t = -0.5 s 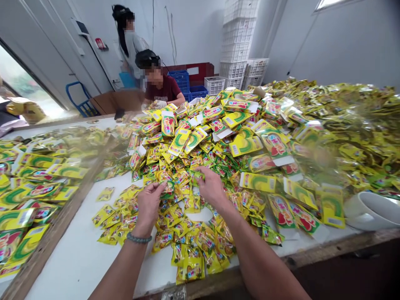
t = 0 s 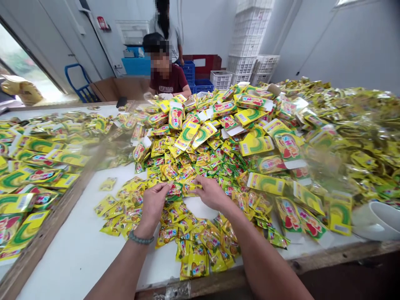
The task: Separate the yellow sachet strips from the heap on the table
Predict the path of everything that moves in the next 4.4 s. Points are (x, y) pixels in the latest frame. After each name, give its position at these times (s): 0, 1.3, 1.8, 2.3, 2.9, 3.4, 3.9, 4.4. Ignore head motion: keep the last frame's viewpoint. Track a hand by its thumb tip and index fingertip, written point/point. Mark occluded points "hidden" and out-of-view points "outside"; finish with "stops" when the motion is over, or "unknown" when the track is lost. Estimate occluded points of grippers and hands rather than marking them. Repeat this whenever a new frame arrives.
yellow watermelon-print carton: (141, 150) (141, 152) (180, 193) (182, 197) (188, 196) (187, 193) (184, 193) (182, 191)
small yellow sachet: (191, 188) (194, 178) (201, 175) (201, 180) (198, 178) (195, 177) hidden hidden
left hand: (175, 183)/(173, 184) (150, 153)/(141, 153) (187, 192)/(182, 183) (187, 193)/(181, 187) (195, 203)/(191, 191) (192, 203)/(186, 188) (191, 201)/(186, 189) (189, 198)/(185, 191)
right hand: (192, 192)/(192, 189) (189, 180)/(191, 175) (195, 177)/(195, 172) (195, 182)/(195, 177) (192, 181)/(193, 175) (193, 178)/(195, 175) (186, 184)/(194, 190) (187, 183)/(189, 178)

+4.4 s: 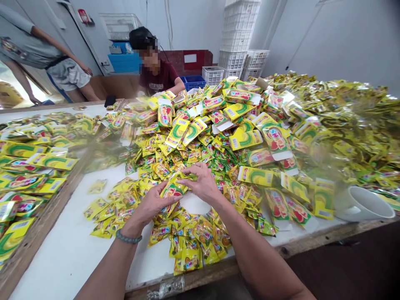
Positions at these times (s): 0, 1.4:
left hand: (181, 195)/(178, 189) (128, 160)/(118, 156)
right hand: (178, 181)/(180, 175) (196, 179)/(199, 169)

